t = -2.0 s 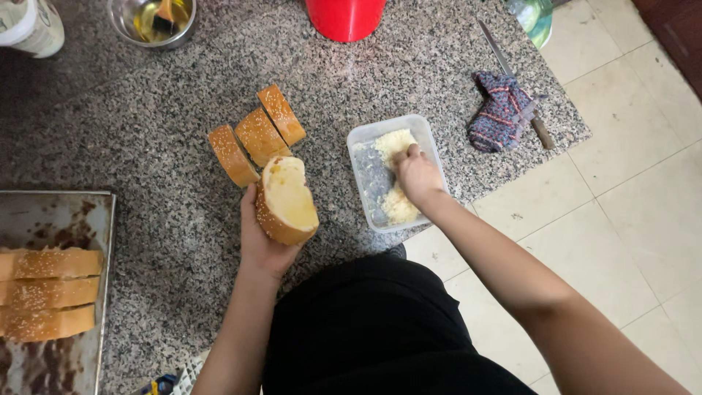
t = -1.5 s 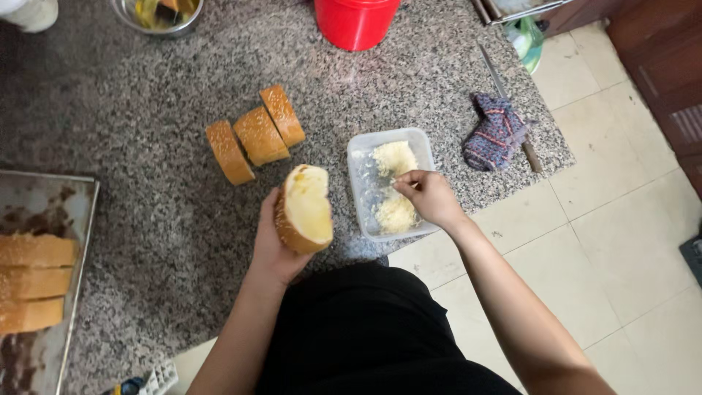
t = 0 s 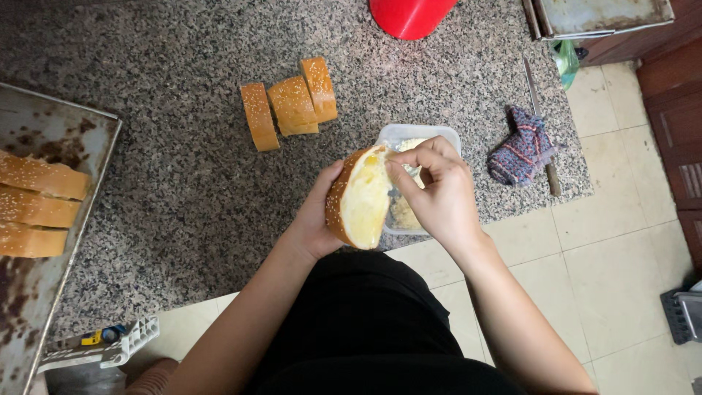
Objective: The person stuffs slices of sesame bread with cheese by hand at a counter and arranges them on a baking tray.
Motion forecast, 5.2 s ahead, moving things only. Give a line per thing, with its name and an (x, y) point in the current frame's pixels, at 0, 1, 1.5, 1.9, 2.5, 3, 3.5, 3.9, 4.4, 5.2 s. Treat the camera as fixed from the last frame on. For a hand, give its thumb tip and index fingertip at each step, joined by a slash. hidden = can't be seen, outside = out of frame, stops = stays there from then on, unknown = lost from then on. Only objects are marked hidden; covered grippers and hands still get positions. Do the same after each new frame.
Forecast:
left hand: (339, 162)/(372, 164) (330, 160)/(368, 161) (332, 160)/(372, 164) (332, 160)/(368, 162) (324, 156)/(367, 159) (328, 155)/(363, 155) (323, 159)/(359, 158) (322, 160)/(361, 160) (323, 162)/(358, 161) (324, 165)/(360, 166)
right hand: (391, 169)/(396, 160) (364, 235)/(364, 223) (365, 205)/(365, 194) (372, 193)/(374, 182) (372, 221)/(368, 209) (377, 182)/(382, 170) (444, 167)/(445, 161) (411, 170)/(414, 164) (408, 162)/(411, 159) (364, 208)/(348, 192)

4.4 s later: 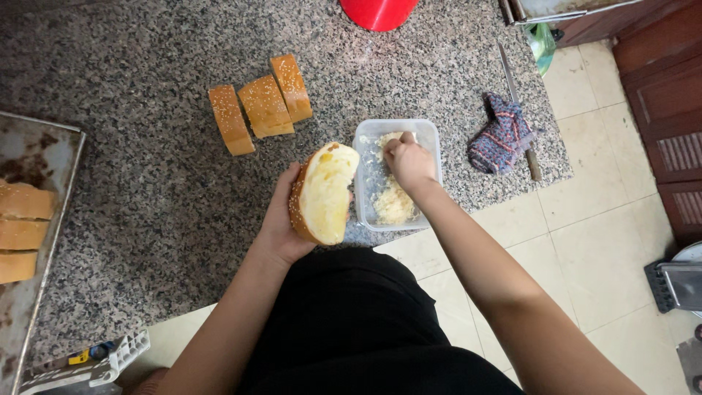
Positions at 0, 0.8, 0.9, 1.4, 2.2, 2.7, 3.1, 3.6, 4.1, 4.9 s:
sesame bread slice: (324, 194) (322, 198) (322, 197) (319, 194) (319, 202) (321, 198) (320, 203) (311, 204) (325, 204) (330, 206)
left hand: (294, 164)/(331, 161) (296, 168)/(334, 166) (294, 168)/(330, 166) (290, 166)/(332, 165) (295, 169)/(334, 168) (293, 168)/(333, 166) (294, 170)/(333, 171) (283, 174)/(325, 172) (299, 172)/(338, 171) (305, 172)/(345, 172)
right hand: (386, 156)/(389, 154) (335, 212)/(317, 197) (333, 208)/(323, 194) (322, 241)/(319, 230) (318, 192)/(324, 182) (361, 177)/(361, 169) (397, 165)/(398, 161) (376, 154)/(379, 151) (359, 190)/(347, 172) (366, 181)/(371, 168)

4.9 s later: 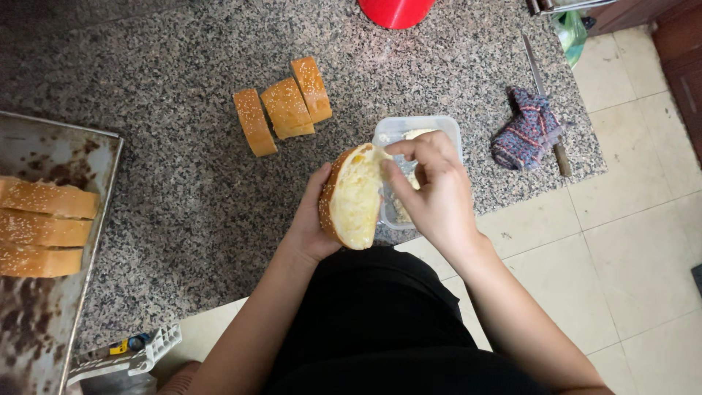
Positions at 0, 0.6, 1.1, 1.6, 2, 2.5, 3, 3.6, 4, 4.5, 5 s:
sesame bread slice: (352, 196) (350, 198) (351, 198) (350, 197) (347, 195) (343, 189) (341, 187) (340, 190) (339, 186) (343, 189) (333, 163)
left hand: (327, 164)/(366, 163) (326, 165)/(365, 165) (328, 165)/(366, 163) (325, 164)/(366, 162) (323, 162)/(361, 159) (314, 158)/(352, 155) (311, 155)/(351, 152) (309, 162)/(351, 158) (307, 158)/(350, 154) (313, 160)/(353, 155) (311, 163)/(297, 139)
right hand: (386, 169)/(391, 156) (376, 169)/(382, 162) (371, 165)/(380, 159) (380, 169)/(390, 165) (377, 168)/(376, 159) (378, 187)/(362, 173) (391, 190)/(376, 161) (356, 221)/(337, 185) (351, 251)/(333, 202) (374, 190)/(372, 145) (375, 190)/(359, 172)

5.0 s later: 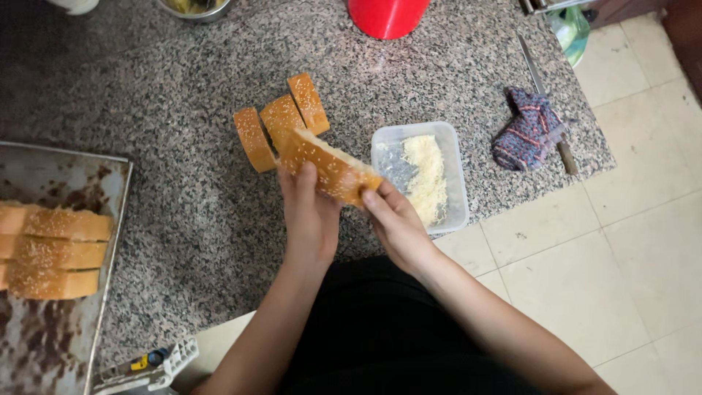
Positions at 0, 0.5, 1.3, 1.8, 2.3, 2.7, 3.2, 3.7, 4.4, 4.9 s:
sesame bread slice: (328, 169) (362, 208) (320, 207) (329, 194) (343, 182) (342, 181) (340, 182) stops
left hand: (305, 169)/(294, 147) (335, 185)/(339, 161) (299, 179)/(326, 179) (307, 171)/(337, 166) (313, 157)/(353, 150) (312, 157)/(350, 147) (311, 156)/(350, 150) stops
right hand: (369, 194)/(355, 177) (396, 183)/(373, 180) (412, 150)/(414, 143) (430, 152)/(431, 156) (356, 186)/(350, 175) (341, 182)/(344, 176) (337, 192)/(334, 186) (354, 148)/(363, 144) (347, 196)/(340, 185) (333, 192)/(329, 179)

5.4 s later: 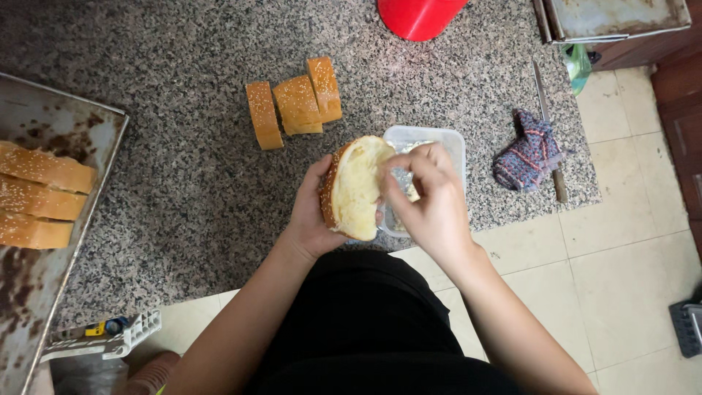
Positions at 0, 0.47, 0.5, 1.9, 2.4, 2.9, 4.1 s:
sesame bread slice: (355, 188) (352, 187) (353, 187) (348, 175) (337, 174) (336, 192) outside
left hand: (328, 156)/(371, 155) (325, 156)/(370, 156) (325, 156)/(370, 155) (315, 150)/(364, 146) (307, 149)/(356, 145) (301, 177)/(340, 164) outside
right hand: (385, 179)/(388, 166) (391, 171)/(389, 157) (394, 169)/(390, 154) (360, 236)/(351, 200) (527, 176)/(541, 160) (474, 147)/(452, 161) (34, 263)/(44, 251)

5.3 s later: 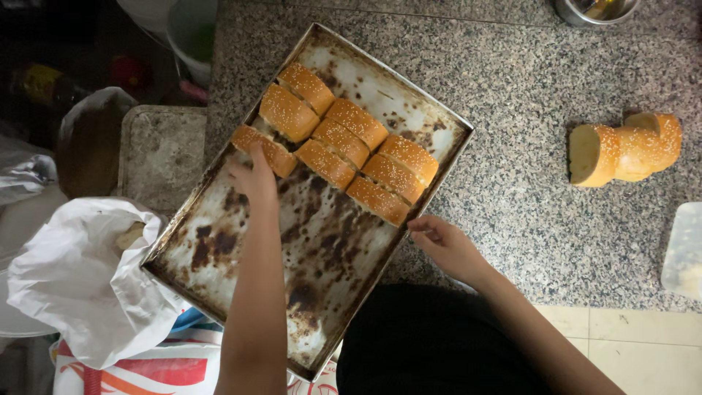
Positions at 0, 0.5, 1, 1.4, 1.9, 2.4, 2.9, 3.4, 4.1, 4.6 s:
left hand: (257, 143)/(230, 160) (319, 156)/(300, 143) (337, 161)/(297, 138) (338, 163)/(298, 144) (369, 195)/(353, 182) (380, 200)/(362, 184) (337, 163)/(313, 145) (314, 147)/(300, 147) (303, 150)/(269, 120) (294, 166)/(246, 100)
right hand: (415, 236)/(411, 227) (406, 239)/(403, 229) (408, 237)/(405, 228) (407, 238)/(404, 230) (399, 241)/(406, 224) (397, 239)/(392, 232) (389, 238)/(400, 212) (320, 196)/(334, 185) (332, 214)/(346, 190) (341, 222)/(347, 202)

